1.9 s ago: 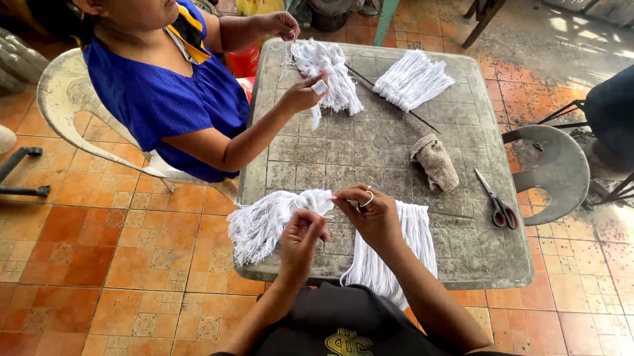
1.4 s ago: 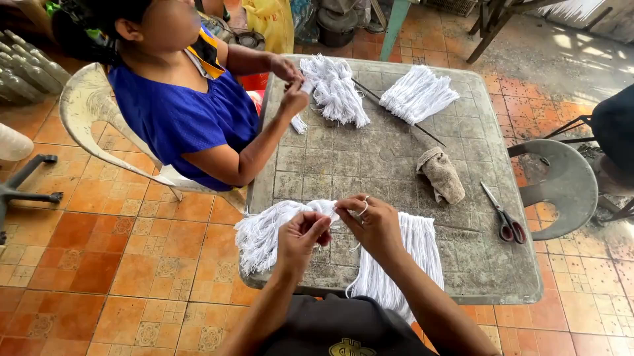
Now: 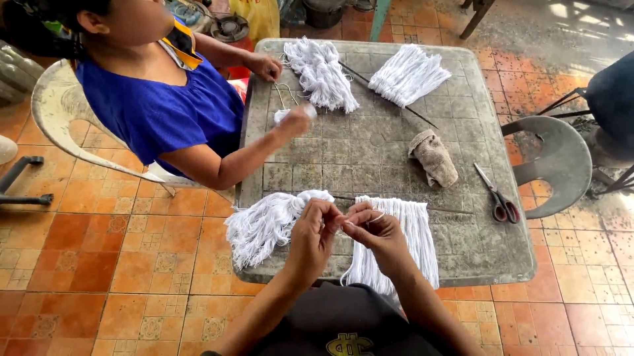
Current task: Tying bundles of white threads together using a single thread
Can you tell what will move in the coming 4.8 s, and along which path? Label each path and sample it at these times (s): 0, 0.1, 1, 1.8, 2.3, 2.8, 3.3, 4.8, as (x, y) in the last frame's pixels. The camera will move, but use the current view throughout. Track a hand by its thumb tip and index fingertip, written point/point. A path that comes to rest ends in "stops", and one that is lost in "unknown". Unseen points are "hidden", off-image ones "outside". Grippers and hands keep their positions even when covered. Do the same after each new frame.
single white thread: (349, 222) (348, 226) (351, 215) (343, 218) (342, 215) (338, 218) (339, 218) (340, 210)
left hand: (342, 215)/(341, 221) (341, 214)/(340, 217) (345, 218)/(344, 217) (339, 213)/(337, 215) (334, 211)/(333, 217) (327, 205)/(324, 205) (332, 210)/(329, 207) (343, 217)/(340, 220)
right hand: (344, 226)/(345, 225) (347, 226)/(348, 228) (354, 215)/(351, 220) (354, 209)/(347, 219) (351, 208)/(345, 218) (349, 218)/(344, 219) (341, 223)/(338, 221) (367, 219)/(342, 201)

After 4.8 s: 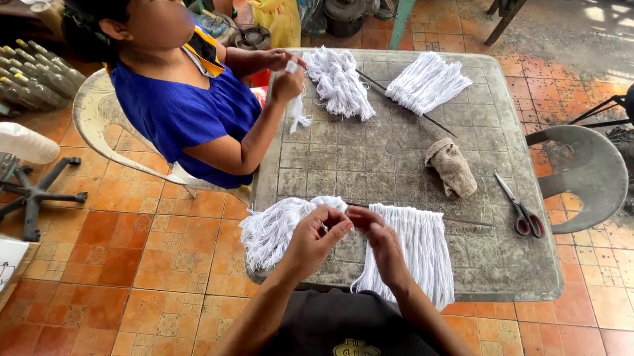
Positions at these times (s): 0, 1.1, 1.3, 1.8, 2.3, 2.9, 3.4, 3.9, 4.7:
single white thread: (349, 218) (341, 223) (346, 226) (335, 227) (343, 231) (339, 230) (339, 225) (340, 227) (398, 208)
left hand: (350, 225)/(348, 228) (323, 207)/(327, 216) (334, 221)/(333, 228) (338, 206)/(341, 194) (323, 220)/(325, 225) (317, 211)/(319, 210) (333, 208)/(328, 206) (331, 214)/(333, 209) (361, 202)/(376, 193)
right hand: (375, 227)/(351, 209) (353, 222)/(348, 228) (353, 219)/(339, 224) (345, 213)/(333, 226) (374, 201)/(360, 197) (340, 210)/(340, 205) (340, 210)/(339, 213) (340, 211)/(341, 215) (387, 222)/(389, 225)

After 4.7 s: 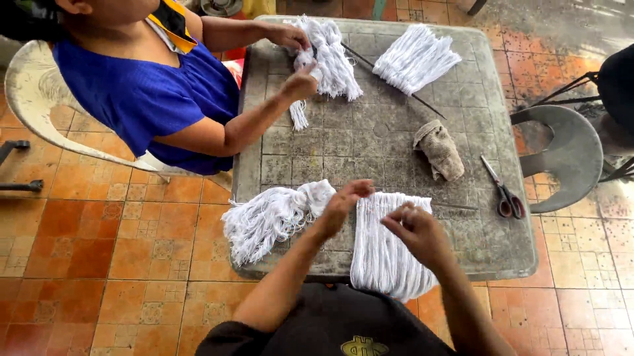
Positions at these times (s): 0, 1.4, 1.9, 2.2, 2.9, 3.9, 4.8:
single white thread: (396, 207) (334, 233) (336, 251) (348, 224) (365, 231) (364, 236) (359, 241)
left hand: (355, 197)/(370, 186) (324, 232)/(325, 244) (334, 216)/(342, 222) (345, 211)/(346, 222) (354, 238)/(357, 249) (363, 246)/(351, 225) (351, 242)/(339, 240)
right hand: (385, 222)/(387, 224) (349, 230)/(345, 243) (343, 238)/(342, 249) (365, 219)/(348, 222) (371, 213)/(366, 215) (360, 239)/(359, 236) (355, 245)/(346, 236)

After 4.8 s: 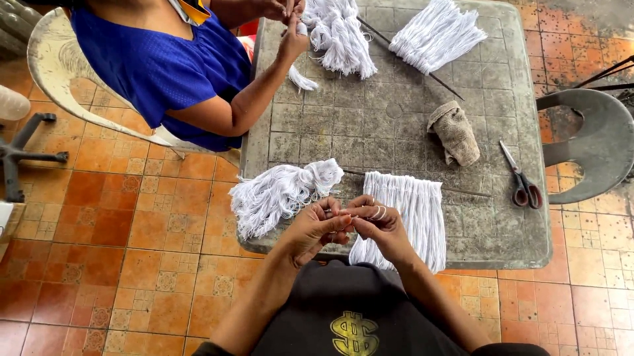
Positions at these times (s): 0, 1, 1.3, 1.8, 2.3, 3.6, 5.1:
single white thread: (357, 217) (354, 216) (351, 217) (366, 199) (384, 186) (314, 209) (333, 202)
left hand: (348, 217)/(338, 215) (349, 218)/(338, 215) (347, 214)/(336, 214) (307, 208)/(305, 202) (294, 207)/(290, 208) (312, 203)/(317, 199) (313, 188)/(319, 195)
right hand: (353, 220)/(345, 211) (356, 211)/(348, 208) (354, 212)/(347, 208) (439, 164)/(435, 168) (473, 156)/(473, 156) (322, 209)/(326, 207) (343, 194)/(336, 206)

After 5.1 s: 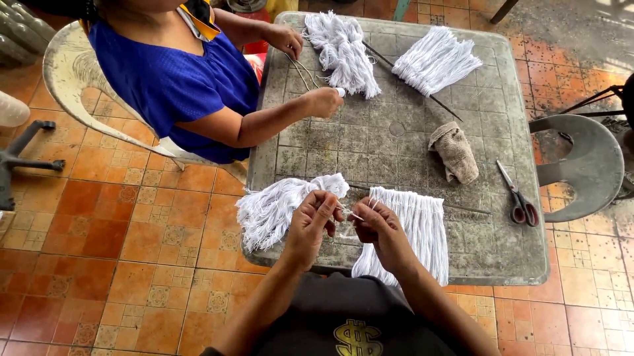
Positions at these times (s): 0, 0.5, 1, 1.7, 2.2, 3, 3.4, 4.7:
single white thread: (351, 214) (356, 211) (360, 212) (372, 212) (359, 197) (348, 185) (354, 197) (337, 235)
left hand: (332, 199)/(337, 207) (343, 212)/(342, 218) (350, 202)/(352, 202) (371, 229)/(351, 210) (319, 213)/(314, 219) (322, 191)/(326, 188) (321, 189)/(328, 184) (315, 242)/(311, 242)
right hand: (359, 207)/(352, 218) (354, 213)/(342, 206) (360, 220)/(361, 226) (394, 197)/(361, 186) (450, 177)/(437, 177) (338, 188)/(339, 186) (379, 212)/(382, 214) (363, 234)/(360, 241)

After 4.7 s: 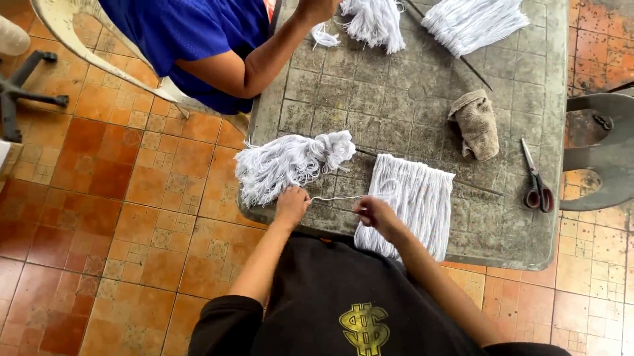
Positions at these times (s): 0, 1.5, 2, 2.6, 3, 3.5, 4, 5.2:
single white thread: (335, 199) (362, 189) (364, 197) (360, 199) (356, 202) (388, 170) (399, 170) (337, 189)
left hand: (312, 203)/(308, 202) (363, 187)/(363, 177) (363, 214)/(356, 172) (359, 213)/(358, 178) (356, 213)/(357, 181) (299, 176)/(309, 168) (299, 177)/(298, 179) (345, 184)/(345, 182)
right hand: (362, 200)/(358, 207) (355, 195)/(354, 197) (361, 206)/(362, 204) (355, 203)/(353, 203) (353, 205)/(349, 202) (473, 159)/(470, 158) (496, 160)/(491, 160) (351, 191)/(351, 189)

